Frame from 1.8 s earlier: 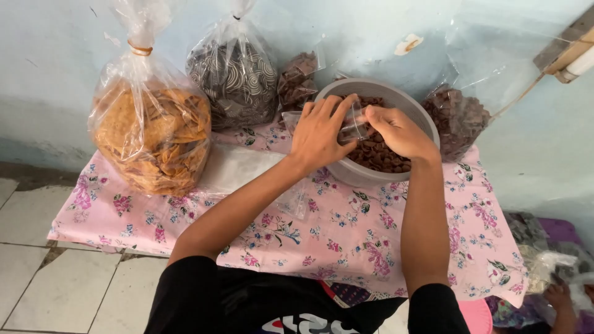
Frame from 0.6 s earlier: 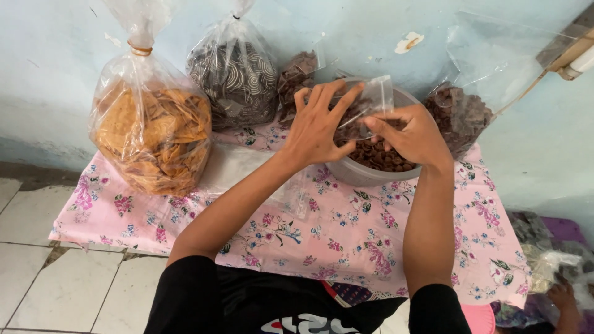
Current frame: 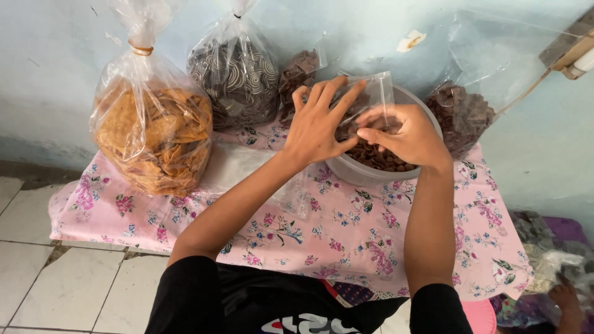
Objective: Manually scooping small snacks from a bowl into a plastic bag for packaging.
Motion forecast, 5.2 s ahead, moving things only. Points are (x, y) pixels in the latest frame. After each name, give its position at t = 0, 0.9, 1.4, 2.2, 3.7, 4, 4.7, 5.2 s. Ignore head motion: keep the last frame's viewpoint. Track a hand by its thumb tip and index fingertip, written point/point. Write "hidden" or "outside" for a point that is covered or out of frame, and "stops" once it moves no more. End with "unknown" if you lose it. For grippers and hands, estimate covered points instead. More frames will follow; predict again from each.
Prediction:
small clear zip plastic bag: (360, 105) (361, 109) (362, 109) (350, 99) (354, 114) (352, 110) (346, 117) (346, 123)
left hand: (355, 129)/(365, 82) (360, 134)/(366, 85) (362, 136)/(368, 86) (351, 120)/(349, 76) (363, 138)/(360, 90) (363, 134)/(360, 91) (357, 139)/(356, 89) (356, 142)/(357, 101)
right hand: (363, 134)/(359, 122) (361, 136)/(355, 124) (367, 129)/(368, 127) (365, 157)/(378, 139) (356, 158)/(362, 144) (362, 153)/(362, 145) (357, 153)/(358, 140) (380, 120)/(378, 105)

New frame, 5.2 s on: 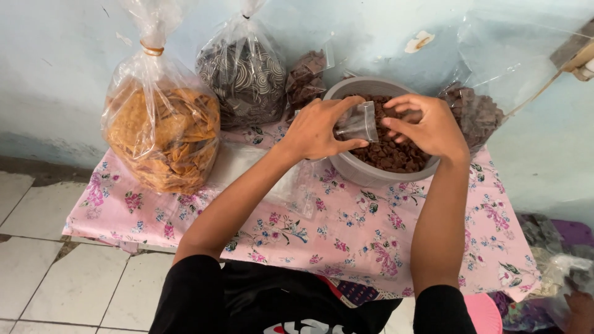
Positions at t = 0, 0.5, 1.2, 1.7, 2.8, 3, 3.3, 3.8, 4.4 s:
small clear zip plastic bag: (353, 123) (356, 122) (355, 126) (355, 126) (356, 121) (357, 116) (360, 114) (364, 99) (356, 91)
left hand: (363, 142)/(364, 102) (371, 147)/(367, 100) (371, 151)/(370, 102) (371, 153)/(361, 108) (368, 149)/(365, 97) (370, 145)/(365, 89) (382, 147)/(362, 80) (354, 122)/(349, 78) (351, 115)/(349, 73)
right hand: (387, 121)/(386, 106) (389, 118)/(388, 97) (389, 122)/(388, 102) (380, 125)/(387, 109) (356, 130)/(349, 135) (357, 129)/(355, 123) (376, 117)/(364, 126) (433, 88)/(405, 77) (359, 156)/(362, 154)

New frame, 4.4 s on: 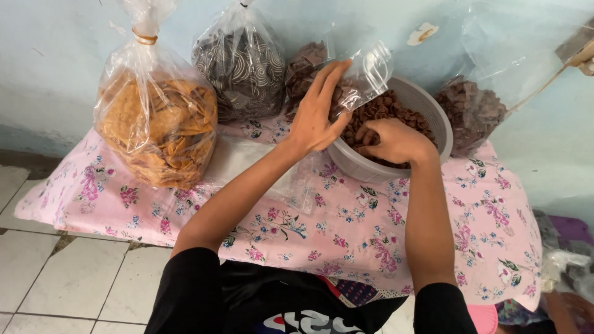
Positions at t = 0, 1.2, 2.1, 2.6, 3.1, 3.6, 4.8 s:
small clear zip plastic bag: (356, 82) (362, 104) stops
left hand: (351, 107)/(349, 64) (373, 135)/(358, 78) (373, 135)/(358, 81) (372, 134)/(359, 83) stops
right hand: (358, 150)/(361, 148) (359, 147)/(356, 144) (385, 124)/(386, 120) (400, 106)/(397, 100) (396, 102)/(395, 90) (395, 100)/(393, 96) (356, 152)/(354, 130)

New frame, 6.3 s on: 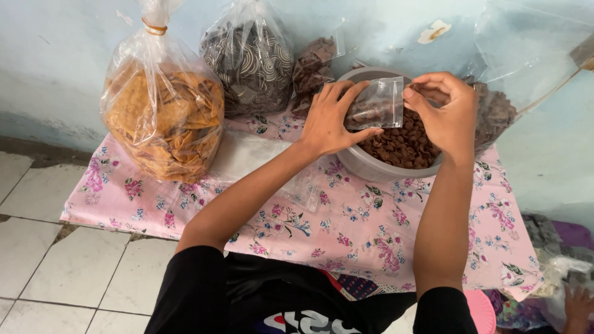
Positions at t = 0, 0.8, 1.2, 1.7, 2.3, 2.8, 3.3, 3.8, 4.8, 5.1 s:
right hand: (405, 88)/(416, 82) (404, 93)/(409, 96) (410, 91)/(407, 90) (411, 96)/(409, 85) (386, 93)/(404, 89) (397, 97)/(392, 91) (404, 104)/(418, 100) (369, 149)/(373, 142) (371, 137)/(368, 122) (404, 116)/(399, 110)

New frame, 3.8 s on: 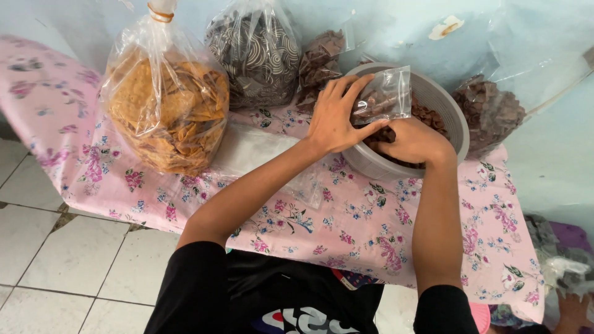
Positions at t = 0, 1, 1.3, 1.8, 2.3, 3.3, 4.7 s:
right hand: (376, 148)/(379, 140) (378, 135)/(375, 120) (413, 115)/(408, 109) (411, 97)/(413, 84) (410, 95)/(410, 83) (402, 89)/(401, 88) (366, 148)/(377, 143)

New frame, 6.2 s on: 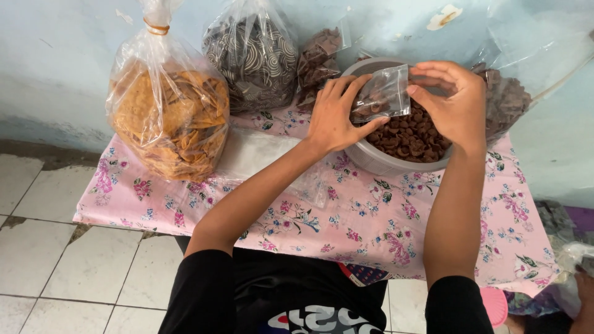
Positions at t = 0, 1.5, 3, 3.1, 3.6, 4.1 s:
right hand: (404, 88)/(414, 67) (419, 79)/(398, 87) (370, 145)/(387, 135) (375, 144)/(386, 137) (371, 145)/(379, 134) (375, 146)/(370, 121)

